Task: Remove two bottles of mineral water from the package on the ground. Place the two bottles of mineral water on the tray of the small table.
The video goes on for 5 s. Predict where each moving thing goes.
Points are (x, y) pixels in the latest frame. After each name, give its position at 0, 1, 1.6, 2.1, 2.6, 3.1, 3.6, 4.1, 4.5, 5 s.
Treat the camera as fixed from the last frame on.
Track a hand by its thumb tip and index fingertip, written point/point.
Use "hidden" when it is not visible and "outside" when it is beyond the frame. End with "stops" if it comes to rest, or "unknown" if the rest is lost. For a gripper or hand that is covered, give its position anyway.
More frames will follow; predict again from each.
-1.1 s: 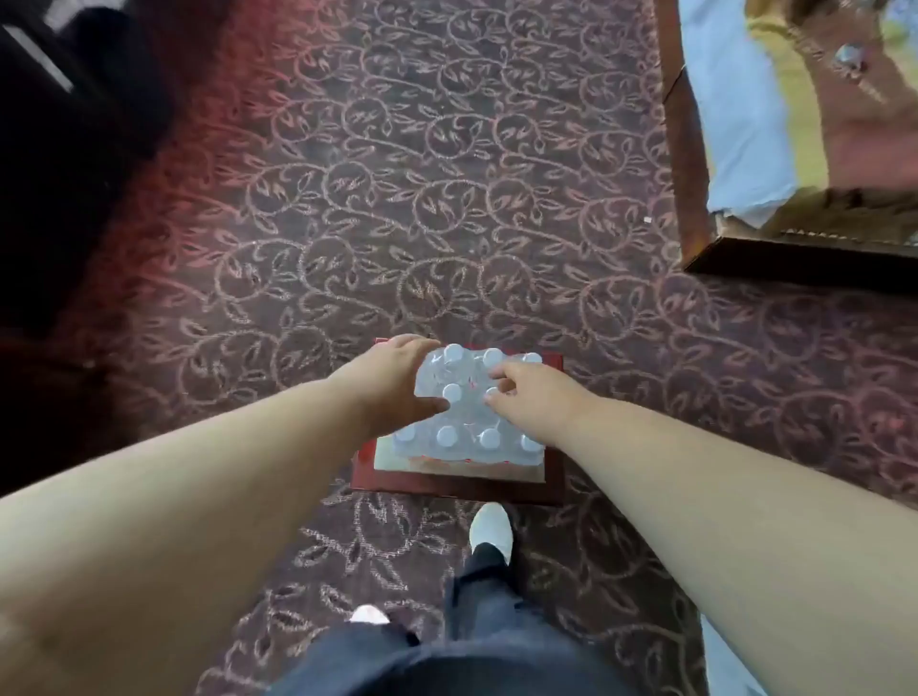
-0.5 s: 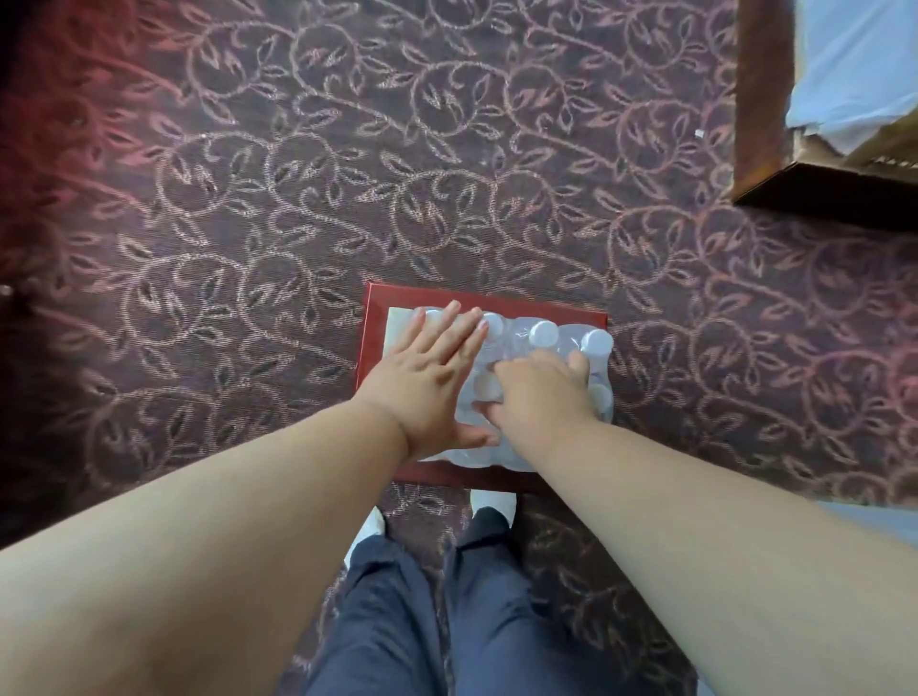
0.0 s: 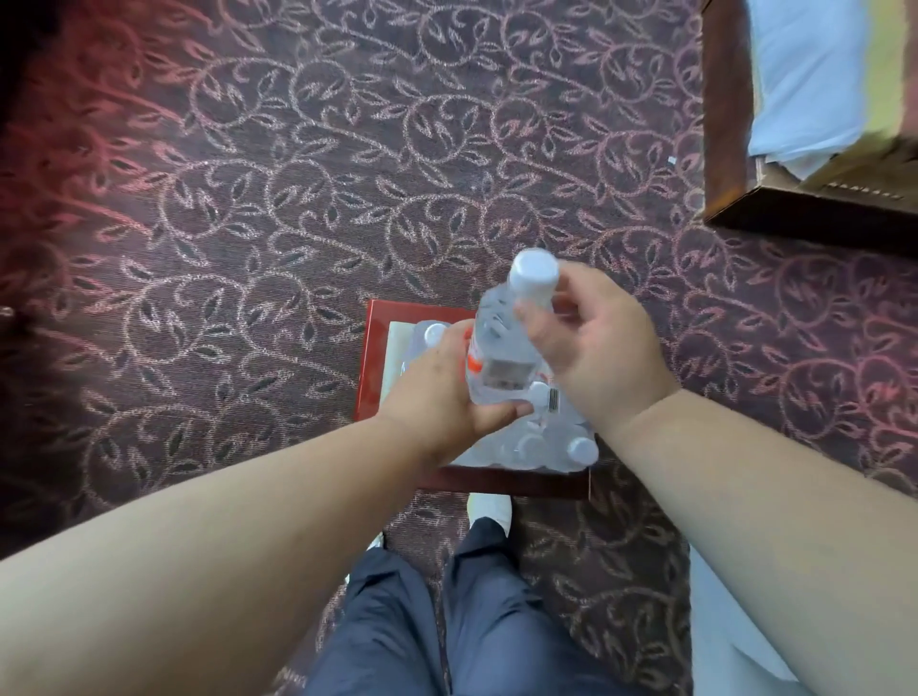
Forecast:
clear water bottle with red and white label: (506, 337) (469, 369) (469, 373) (470, 375) (470, 366) (143, 323) hidden hidden hidden hidden
clear water bottle with red and white label: hidden hidden (580, 369) (525, 385) (529, 369) (273, 256) hidden hidden hidden hidden
left hand: (532, 407)/(493, 332) (498, 357)/(448, 364) (494, 359)/(448, 359) (496, 359)/(452, 366) (497, 344)/(444, 341) (89, 216)/(153, 209) unknown
right hand: (510, 298)/(513, 283) (530, 412)/(520, 383) (603, 360)/(597, 334) (553, 274)/(538, 299) (514, 344)/(516, 352) (146, 306)/(230, 238) unknown

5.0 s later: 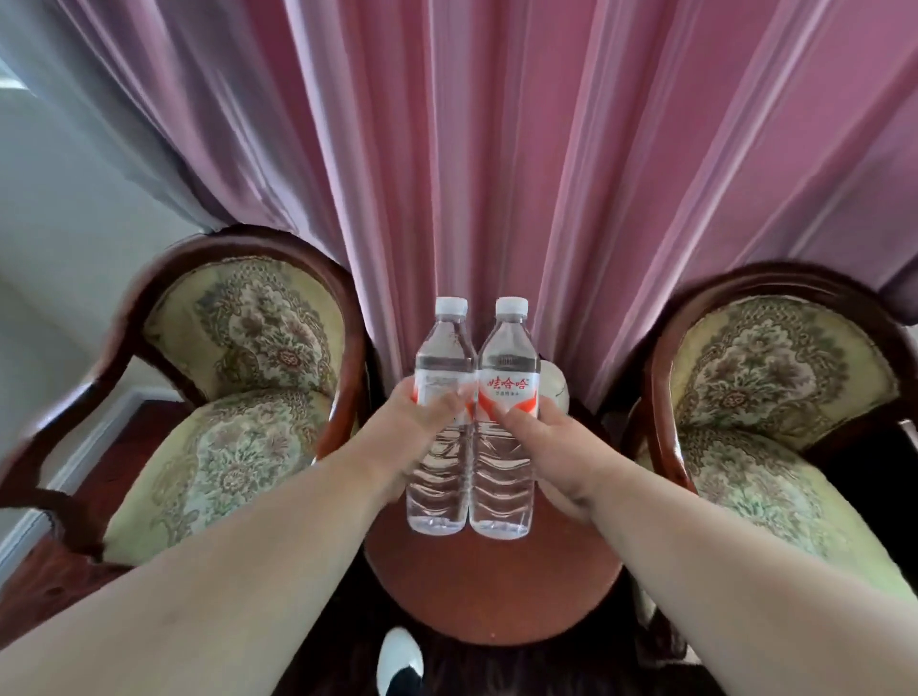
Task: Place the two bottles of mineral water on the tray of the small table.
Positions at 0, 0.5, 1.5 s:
clear water bottle with red and white label: (442, 419) (451, 344) (439, 361)
clear water bottle with red and white label: (506, 420) (485, 348) (468, 361)
left hand: (485, 388)/(474, 376) (473, 360)/(457, 329) (455, 369)/(434, 349)
right hand: (483, 398)/(481, 392) (473, 369)/(479, 339) (457, 373)/(469, 349)

